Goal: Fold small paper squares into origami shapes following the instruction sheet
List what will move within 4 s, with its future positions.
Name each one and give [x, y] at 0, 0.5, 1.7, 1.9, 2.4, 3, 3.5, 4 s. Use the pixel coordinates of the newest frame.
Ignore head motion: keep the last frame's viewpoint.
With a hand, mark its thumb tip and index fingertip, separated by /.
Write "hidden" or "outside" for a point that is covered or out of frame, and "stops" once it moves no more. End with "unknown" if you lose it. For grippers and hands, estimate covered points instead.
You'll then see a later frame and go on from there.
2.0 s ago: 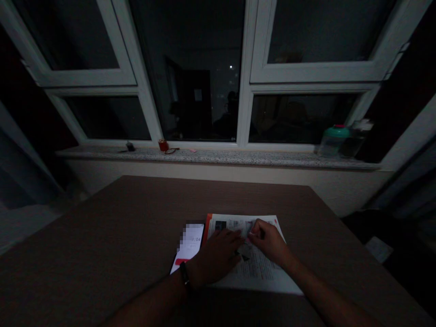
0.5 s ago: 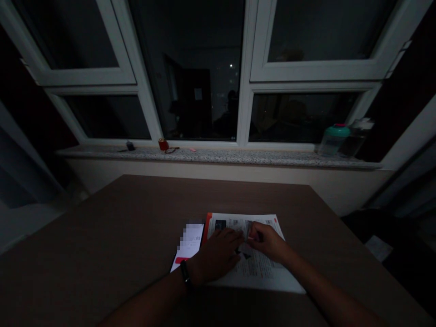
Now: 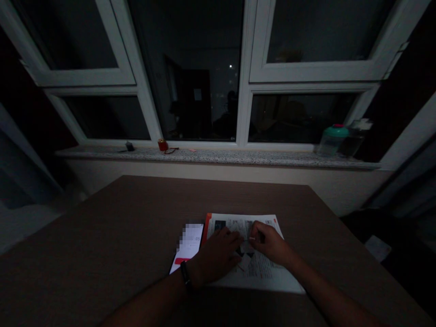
folded printed paper square: [245, 250] [245, 253] [240, 243] [241, 241] stops
left hand: [239, 260]/[246, 243] [241, 261]/[246, 246] [244, 271]/[241, 238] [242, 259]/[238, 237] [240, 254]/[238, 244] [245, 271]/[251, 247] [242, 268]/[248, 245] [242, 266]/[245, 244]
right hand: [252, 241]/[254, 241] [254, 238]/[252, 238] [263, 230]/[258, 228] [256, 232]/[253, 232] [249, 241]/[249, 244] [250, 236]/[248, 235] [249, 238]/[243, 238] [252, 244]/[237, 235]

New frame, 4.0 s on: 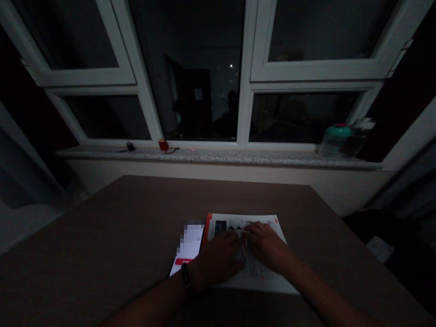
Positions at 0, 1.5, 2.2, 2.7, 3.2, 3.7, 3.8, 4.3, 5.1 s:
left hand: [242, 267]/[246, 244] [242, 268]/[247, 247] [239, 260]/[246, 245] [239, 256]/[245, 243] stops
right hand: [253, 244]/[238, 235] [248, 250]/[240, 236] [246, 258]/[240, 236] [246, 250]/[238, 233] [245, 249]/[239, 232] [242, 260]/[239, 232] [243, 263]/[239, 232] [246, 246]/[237, 232] [247, 245]/[238, 233]

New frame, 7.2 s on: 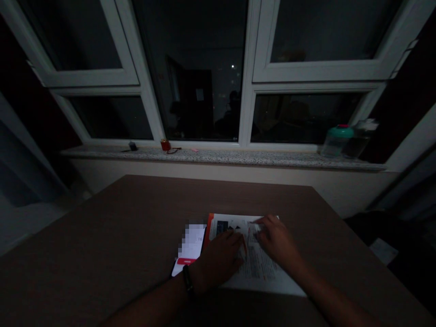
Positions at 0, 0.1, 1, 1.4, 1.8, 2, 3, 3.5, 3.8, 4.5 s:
right hand: [263, 232]/[256, 225] [265, 232]/[259, 226] [256, 237]/[255, 239] [247, 245]/[250, 244] [248, 255]/[252, 252] [249, 248]/[254, 248] [247, 245]/[252, 246] [253, 236]/[257, 239] stops

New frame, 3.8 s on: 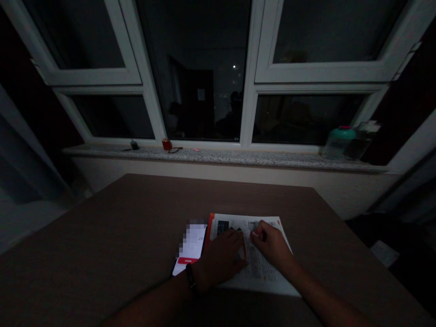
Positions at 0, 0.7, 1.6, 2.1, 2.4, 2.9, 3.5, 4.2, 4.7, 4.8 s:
left hand: [246, 264]/[248, 243] [244, 264]/[249, 249] [249, 272]/[252, 244] [250, 273]/[253, 244] [250, 277]/[253, 243] [251, 279]/[254, 243] [245, 271]/[249, 242] [239, 263]/[248, 243] [240, 256]/[248, 241] [240, 256]/[248, 242]
right hand: [254, 234]/[259, 238] [255, 235]/[259, 238] [256, 234]/[259, 236] [254, 236]/[258, 238] [255, 234]/[257, 236] [253, 239]/[255, 240] [253, 234]/[255, 235] [251, 254]/[253, 252] stops

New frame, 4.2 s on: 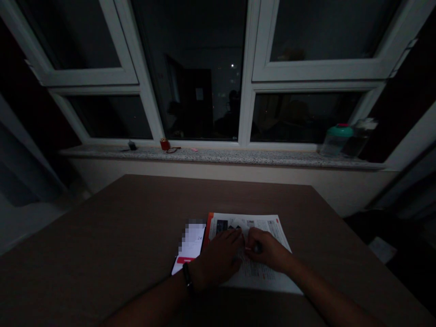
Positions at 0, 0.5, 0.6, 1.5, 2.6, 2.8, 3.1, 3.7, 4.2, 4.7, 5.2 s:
left hand: [238, 262]/[247, 242] [239, 256]/[247, 240] [239, 255]/[247, 241] [239, 258]/[247, 241] [242, 260]/[246, 242] [242, 261]/[246, 243] [242, 262]/[245, 248] [241, 260]/[243, 252] [241, 260]/[244, 250] [231, 249]/[247, 245] [235, 260]/[251, 249]
right hand: [250, 253]/[252, 250] [247, 248]/[250, 249] [246, 251]/[251, 251] [249, 251]/[252, 250] [251, 243]/[256, 244] [253, 235]/[258, 237] [251, 240]/[255, 242] [254, 236]/[258, 238] [255, 233]/[260, 235] [263, 231]/[258, 230] [257, 238]/[245, 230]

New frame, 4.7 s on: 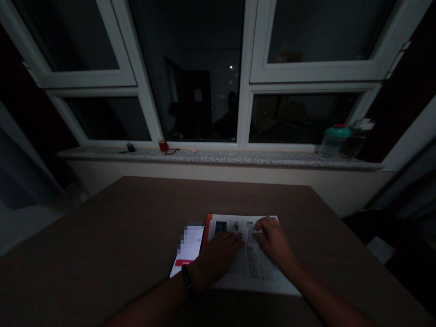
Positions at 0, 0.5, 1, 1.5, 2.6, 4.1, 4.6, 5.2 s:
folded printed paper square: [240, 243] [245, 241] [240, 242] [240, 247] [240, 248] [239, 254] [240, 250] [242, 249]
left hand: [230, 251]/[246, 246] [234, 262]/[250, 251] [236, 254]/[238, 242] [236, 254]/[242, 241] [229, 242]/[235, 241] [240, 253]/[245, 241] [235, 245]/[241, 242] [243, 266]/[241, 257]
right hand: [262, 232]/[257, 232] [256, 240]/[244, 231] [251, 246]/[245, 246] [248, 253]/[246, 246] [254, 248]/[246, 244] [247, 251]/[241, 239] [246, 230]/[248, 240] [248, 234]/[248, 237]

